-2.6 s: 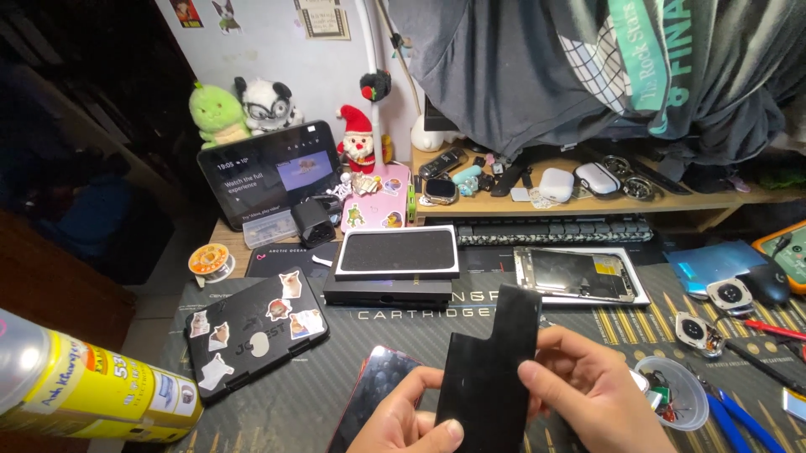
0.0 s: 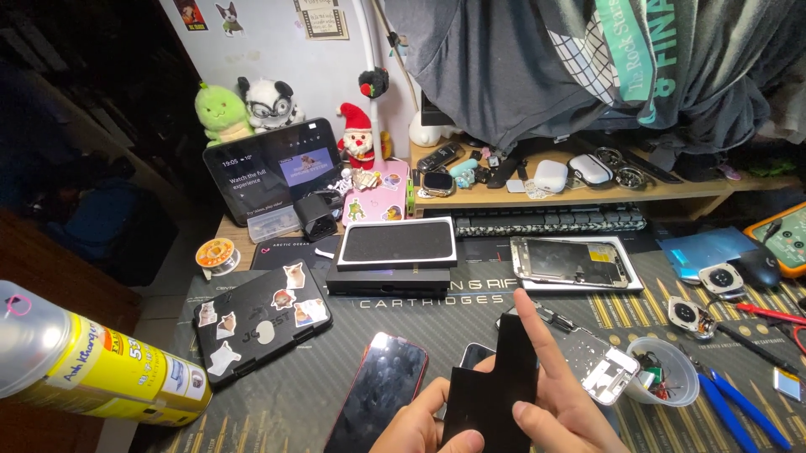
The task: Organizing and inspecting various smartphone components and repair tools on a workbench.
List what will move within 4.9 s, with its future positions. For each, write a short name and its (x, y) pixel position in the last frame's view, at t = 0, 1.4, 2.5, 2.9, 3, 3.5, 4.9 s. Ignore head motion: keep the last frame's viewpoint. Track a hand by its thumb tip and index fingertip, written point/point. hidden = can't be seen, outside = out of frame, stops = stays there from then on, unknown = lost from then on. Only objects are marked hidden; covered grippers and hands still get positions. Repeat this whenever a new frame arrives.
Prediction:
black L-shaped sheet: (494, 396) (468, 407) (469, 396) (471, 393) (472, 394) (375, 426) outside
translucent plastic spray can cap: (20, 335) (20, 335) (20, 335) (20, 335) (20, 335) (20, 335) (269, 277)
left hand: (483, 430)/(494, 391) (463, 419)/(465, 394) (463, 416)/(465, 410) (441, 409)/(477, 395) (453, 409)/(468, 404) (351, 450)/(359, 424) outside/(7, 449)
right hand: (516, 405)/(521, 294) (511, 398)/(500, 361) (482, 418)/(458, 412) (485, 413)/(471, 418) (485, 416)/(470, 417) (467, 370)/(450, 314) (221, 347)/(264, 270)

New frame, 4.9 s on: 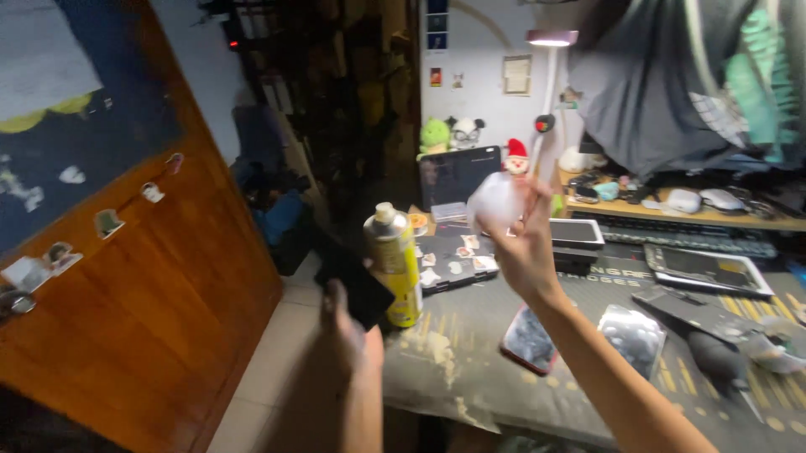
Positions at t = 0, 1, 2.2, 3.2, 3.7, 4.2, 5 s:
black L-shaped sheet: (346, 279) (345, 350) (459, 390) (467, 402) (463, 395) (465, 404) (445, 381)
yellow spray can: (395, 269) (474, 309) (582, 442) (577, 398) (557, 449) outside (722, 421)
translucent plastic spray can cap: (496, 201) hidden (476, 311) stops
left hand: (335, 282)/(349, 265) (323, 364)/(309, 319) (415, 405)/(444, 334) (417, 418)/(475, 352) (413, 402)/(479, 353) (419, 414)/(478, 356) (449, 395)/(454, 352)
right hand: (481, 221)/(510, 186) (447, 292)/(463, 213) outside/(525, 395) (563, 415)/(513, 338) outside/(498, 386) outside/(517, 418) (669, 369)/(720, 278)

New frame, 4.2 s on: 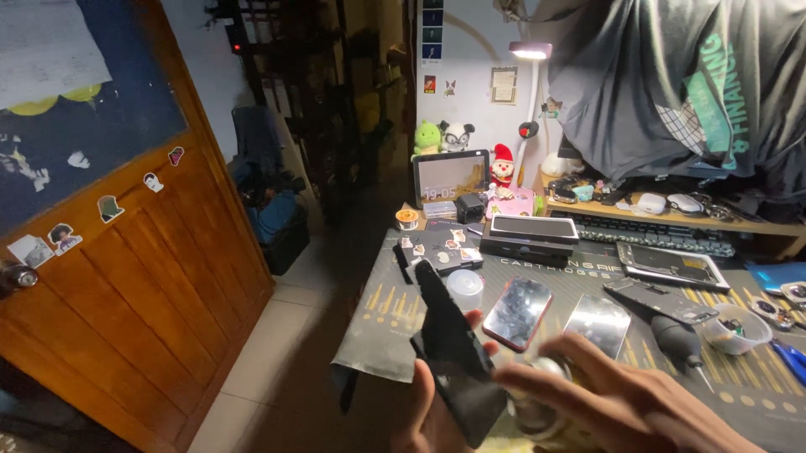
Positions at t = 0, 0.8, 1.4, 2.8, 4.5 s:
black L-shaped sheet: (455, 359) (437, 349) (364, 348) (433, 370) (443, 379)
yellow spray can: (544, 415) (672, 370) (458, 307) (409, 282) (409, 282)
left hand: (414, 364)/(467, 321) (440, 359)/(445, 326) (348, 346)/(380, 321) (392, 400)/(454, 353) (396, 397)/(476, 366)
right hand: outside/(499, 366) (630, 330)/(671, 250) (445, 288)/(478, 232) (405, 423)/(431, 415) (481, 413)/(481, 402)

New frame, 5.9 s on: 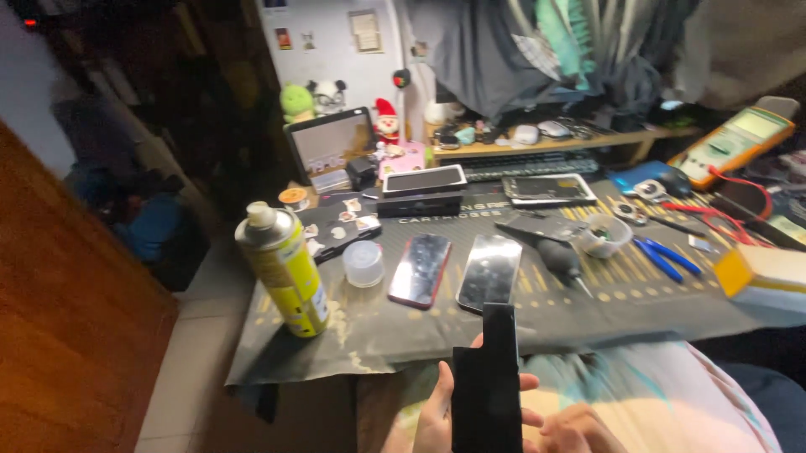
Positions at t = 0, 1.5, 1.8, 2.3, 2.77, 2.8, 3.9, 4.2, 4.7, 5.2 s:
left hand: (441, 363)/(489, 335) (446, 366)/(525, 385) (445, 363)/(516, 374) (445, 364)/(525, 384) stops
right hand: (570, 426)/(552, 451) (558, 420)/(539, 436) (541, 411)/(531, 425) (531, 415)/(525, 417) (531, 418)/(525, 416) (531, 418)/(525, 416) (519, 436)/(506, 416) (514, 445)/(507, 433) (532, 430)/(511, 426) (565, 445)/(525, 451)

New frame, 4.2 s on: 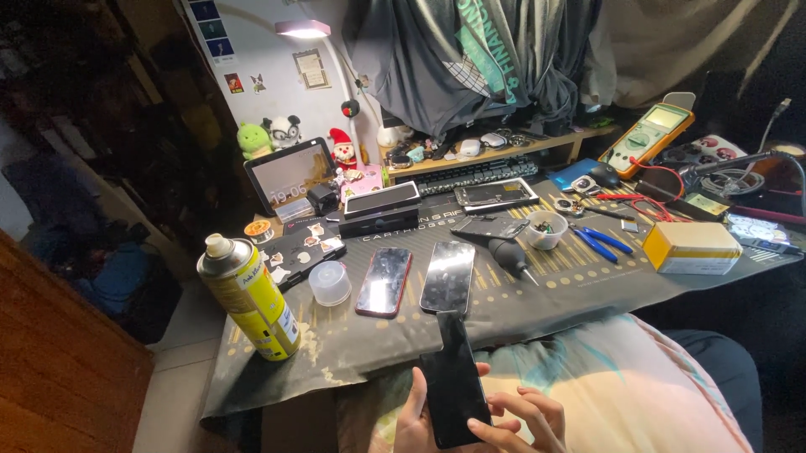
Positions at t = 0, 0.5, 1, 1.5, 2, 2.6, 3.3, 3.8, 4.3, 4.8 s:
left hand: (416, 366)/(486, 368) (418, 369)/(487, 369) (415, 368)/(487, 369) (413, 367)/(485, 370) (412, 367)/(487, 370) (409, 371)/(484, 370) (414, 367)/(464, 341) (413, 369)/(463, 346) (413, 368)/(488, 360) (417, 367)/(475, 360)
right hand: (477, 428)/(470, 418) (495, 413)/(474, 411) (523, 420)/(489, 432) (522, 423)/(490, 428) (495, 418)/(489, 431) (492, 429)/(483, 440) (477, 324)/(472, 316) (480, 321)/(471, 316) (484, 332)/(479, 304) (451, 432)/(439, 385)

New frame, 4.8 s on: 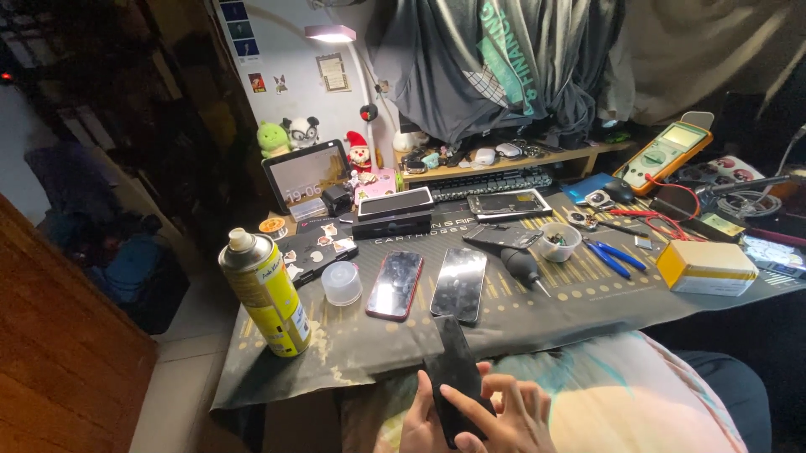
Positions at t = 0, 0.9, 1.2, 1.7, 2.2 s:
black L-shaped sheet: (456, 384) (458, 381) (444, 379) (543, 330) (499, 303)
left hand: (424, 371)/(483, 367) (426, 377)/(484, 367) (437, 401)/(440, 345) (326, 412)/(338, 343) (261, 286)/(177, 270)
right hand: (458, 437)/(447, 390) (469, 427)/(465, 380) (470, 413)/(469, 381) (567, 331)/(564, 301) (468, 311)/(475, 272)

